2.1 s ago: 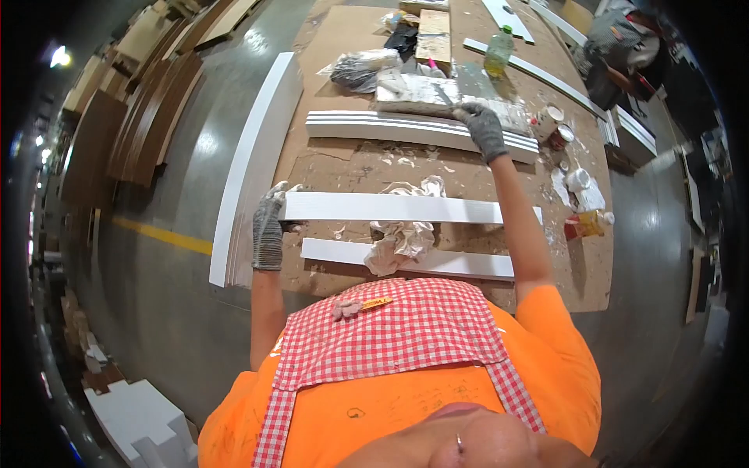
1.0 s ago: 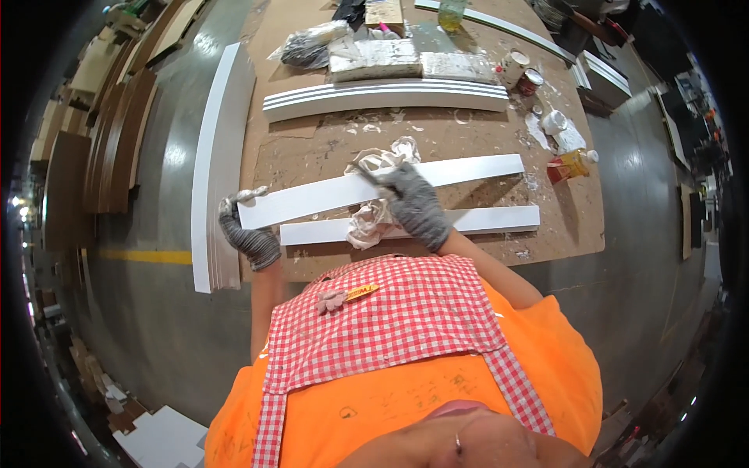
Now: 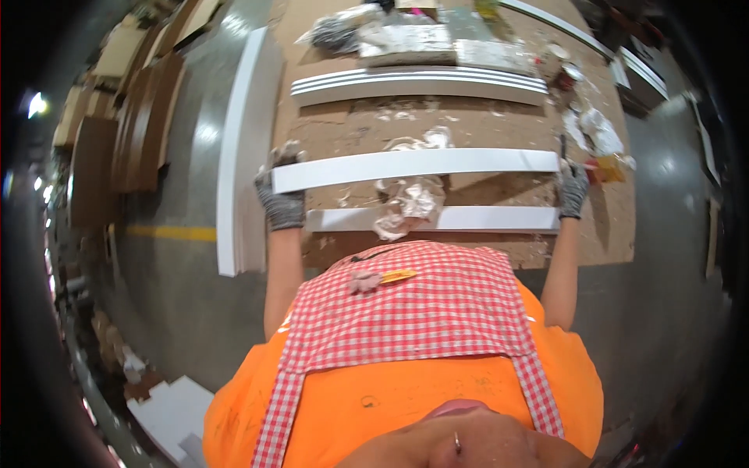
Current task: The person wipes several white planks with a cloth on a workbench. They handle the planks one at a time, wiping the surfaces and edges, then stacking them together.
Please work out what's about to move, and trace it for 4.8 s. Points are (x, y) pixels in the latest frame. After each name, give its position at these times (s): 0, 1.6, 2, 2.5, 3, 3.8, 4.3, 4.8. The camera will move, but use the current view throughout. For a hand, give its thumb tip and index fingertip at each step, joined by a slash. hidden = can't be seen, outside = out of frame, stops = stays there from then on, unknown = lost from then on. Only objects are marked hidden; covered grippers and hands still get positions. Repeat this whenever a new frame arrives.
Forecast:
long white plank: (419, 161) (422, 168) (441, 168) (438, 184) (435, 204) (435, 219) (436, 218) (450, 217)
crumpled off-white cloth: (412, 197) (412, 197) (412, 197) (412, 154) stops
thin grey metal blade: (563, 149) (431, 40) stops
left hand: (260, 169)/(277, 148) (281, 183)/(291, 180) (259, 172)/(273, 161) (256, 201)/(270, 191) (276, 215)/(283, 221) (367, 237)/(357, 204) (368, 228)/(358, 199) (331, 124)/(322, 112)
right hand: (563, 163)/(564, 164) (437, 129)/(434, 99) (457, 224)/(458, 217) (410, 226)/(412, 214) (469, 200)/(469, 168) (474, 226)/(476, 199) (477, 230)/(479, 204) (487, 108)/(498, 100)

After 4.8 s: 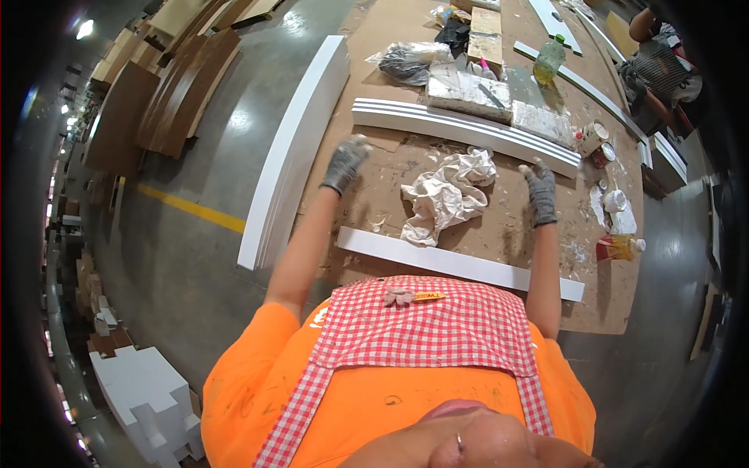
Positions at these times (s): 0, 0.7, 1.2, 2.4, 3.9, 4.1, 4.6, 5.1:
long white plank: (468, 133) (457, 136) (465, 140) (485, 178) (471, 198) (477, 196) (439, 210) (448, 201)
crumpled off-white cloth: (446, 195) (443, 186) (416, 206) (362, 205) (522, 183) (517, 179) (447, 200) (547, 189)
left hand: (373, 154)/(366, 140) (356, 134)/(345, 113) (351, 132)/(341, 120) (353, 198)/(348, 179) (375, 231)/(365, 212) (364, 212)/(362, 210) (273, 193)/(282, 191) (272, 194)/(282, 197)
right hand: (519, 167)/(529, 160) (453, 190)/(474, 154) (413, 236)/(422, 204) (356, 224)/(358, 193) (508, 198)/(523, 176) (504, 193)/(515, 175) (437, 212)/(453, 190) (548, 182)/(554, 184)

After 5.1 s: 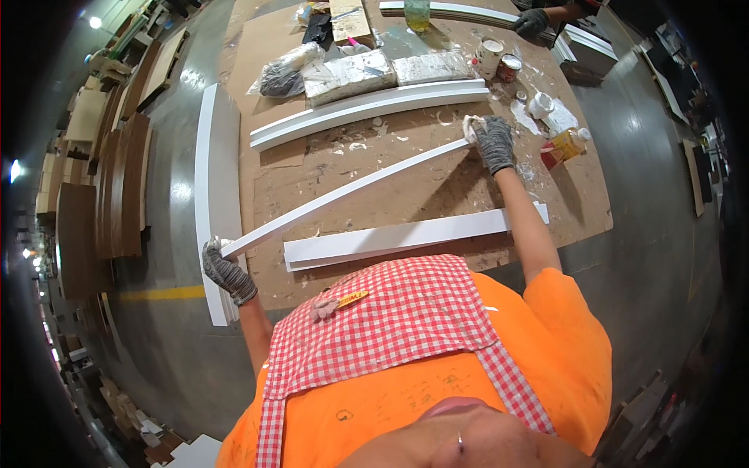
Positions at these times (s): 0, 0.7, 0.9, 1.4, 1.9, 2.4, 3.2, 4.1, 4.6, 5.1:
long white plank: (415, 234) (415, 234) (415, 234) (415, 234) (415, 234) (415, 234) (415, 234) (415, 234) (415, 234) (429, 208)
long white plank: (357, 185) (345, 194) (345, 197) (348, 198) (358, 194) (340, 201) (355, 193) (343, 201) (425, 178) (432, 164)
crumpled off-white cloth: (474, 129) (500, 133) (412, 159) (240, 246) (254, 229) (462, 150) (490, 145) (229, 268) (322, 236) (367, 218)
left hand: (210, 243)/(220, 242) (201, 249)/(211, 225) (201, 250)/(217, 226) (202, 254)/(227, 226) (225, 243)/(234, 225) (211, 237)/(231, 217) (210, 227)/(226, 223) (196, 263)/(233, 223) (208, 232)/(231, 209) (331, 211)/(319, 185)
right hand: (473, 122)/(481, 121) (515, 117)/(512, 111) (428, 139)/(421, 127) (246, 269)/(229, 253) (243, 253)/(248, 238) (460, 155)/(463, 143) (486, 140)/(496, 136) (239, 287)/(230, 274) (319, 235)/(317, 229) (365, 209)/(369, 195)

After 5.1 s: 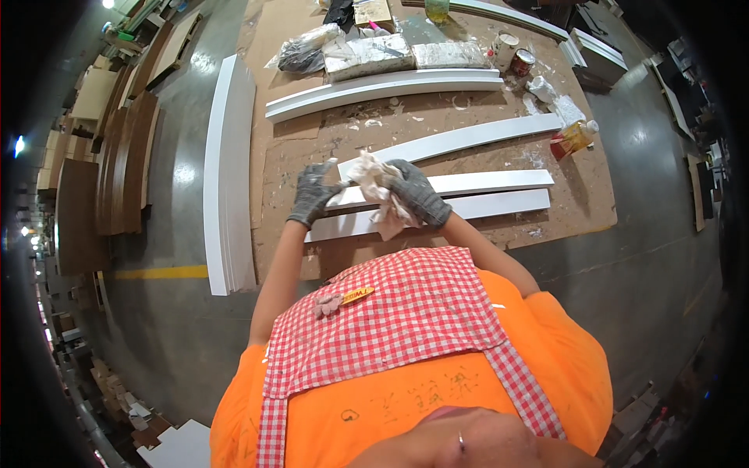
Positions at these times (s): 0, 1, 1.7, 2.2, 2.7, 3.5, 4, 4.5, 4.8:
long white plank: (442, 184) (425, 188) stops
long white plank: (447, 142) (448, 148) (434, 151) (438, 138) (387, 160) (388, 154) (365, 151) (363, 141) (354, 141)
crumpled off-white cloth: (380, 191) (542, 119) (537, 107) (315, 161) (430, 126) (518, 130) (477, 148) (490, 145) (477, 132)
left hand: (343, 186)/(333, 160) (364, 188)/(356, 164) (348, 193)/(339, 168) (295, 171)/(298, 160) (238, 203)/(241, 193) (241, 187)/(258, 178) (260, 190)/(247, 169) (251, 185)/(240, 164) (222, 176)/(242, 172)
right hand: (380, 180)/(384, 169) (537, 83)/(550, 88) (553, 92)/(548, 89) (322, 158)/(325, 146) (431, 128)/(439, 131) (522, 117)/(517, 102) (478, 149)/(469, 124) (485, 143)/(480, 121) (480, 130)/(477, 115)

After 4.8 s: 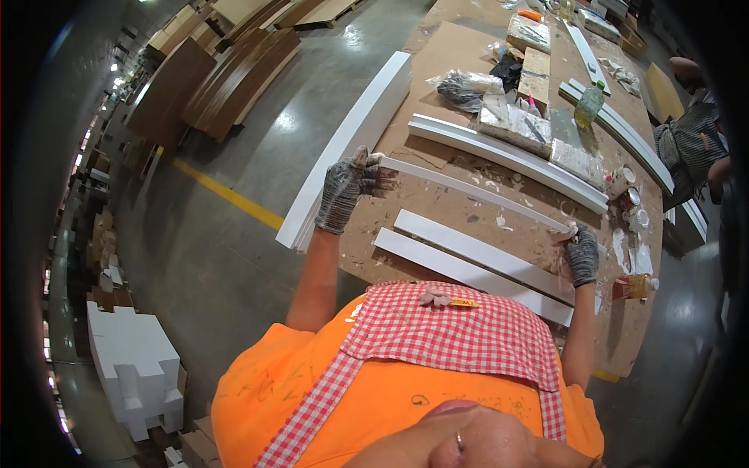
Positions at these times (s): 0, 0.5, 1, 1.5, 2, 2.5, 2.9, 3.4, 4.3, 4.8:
long white plank: (480, 193) (506, 214) (511, 233) (516, 235) (513, 234) (514, 232) (512, 232) (504, 235) stops
crumpled off-white cloth: (568, 240) (562, 255) (548, 262) (550, 261) (552, 266) (551, 264) (547, 267) (478, 260) (487, 263) (487, 263)
left hand: (367, 153)/(381, 160) (389, 163)/(391, 181) (401, 180)/(402, 191) (411, 184)/(408, 185) (410, 186)/(410, 184) (415, 186)/(409, 184) (411, 185)/(406, 181) (403, 188)/(401, 179) (401, 188)/(400, 179) (397, 191)/(396, 181)
right hand: (571, 240)/(575, 226) (569, 249)/(572, 244) (559, 260)/(562, 254) (558, 264)/(562, 256) (561, 262)/(563, 256) (563, 261)/(565, 254) (556, 264)/(559, 255) (483, 265)/(493, 243) (637, 212)/(642, 205) (643, 226)/(642, 223)

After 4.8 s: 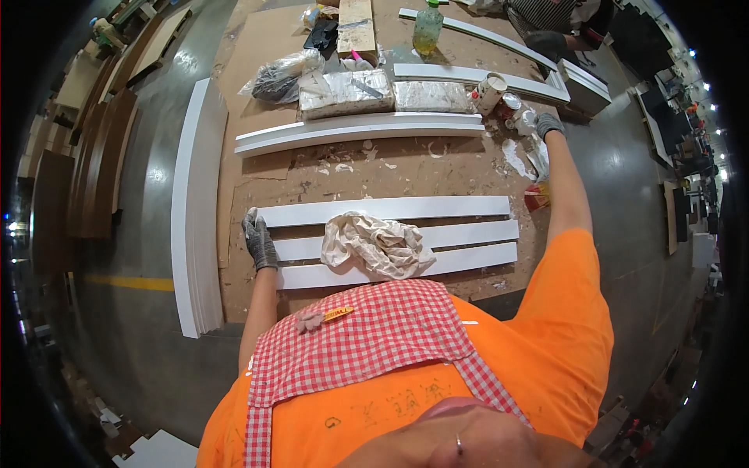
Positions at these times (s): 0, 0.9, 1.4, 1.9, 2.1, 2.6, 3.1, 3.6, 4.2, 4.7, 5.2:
long white plank: (384, 208) (382, 206) (378, 207) (377, 203) (365, 204) (342, 213) (368, 207) (365, 203) (374, 207) (378, 206) (381, 209)
white-coated putty knife: (532, 126) (542, 128) (535, 124) (520, 112) (416, 134) (267, 212) (264, 212) (263, 214) (423, 149) (551, 121) (537, 124)
left hand: (259, 220)/(254, 210) (259, 217)/(255, 208) (255, 220)/(249, 212) (269, 212)/(268, 212) (271, 219)/(268, 218) (279, 221)/(277, 219) (281, 223)/(278, 215) (281, 223)/(277, 216) (267, 225)/(269, 222) (258, 224)/(269, 225) (259, 224)/(269, 224)
right hand: (536, 122)/(534, 120) (550, 125)/(550, 124) (545, 123)/(543, 129) (530, 122)/(521, 120) (429, 128)/(418, 130) (281, 200)/(276, 201) (275, 202)/(270, 201) (275, 202)/(270, 201) (438, 158)/(433, 152) (561, 131)/(559, 126) (548, 117)/(552, 120)

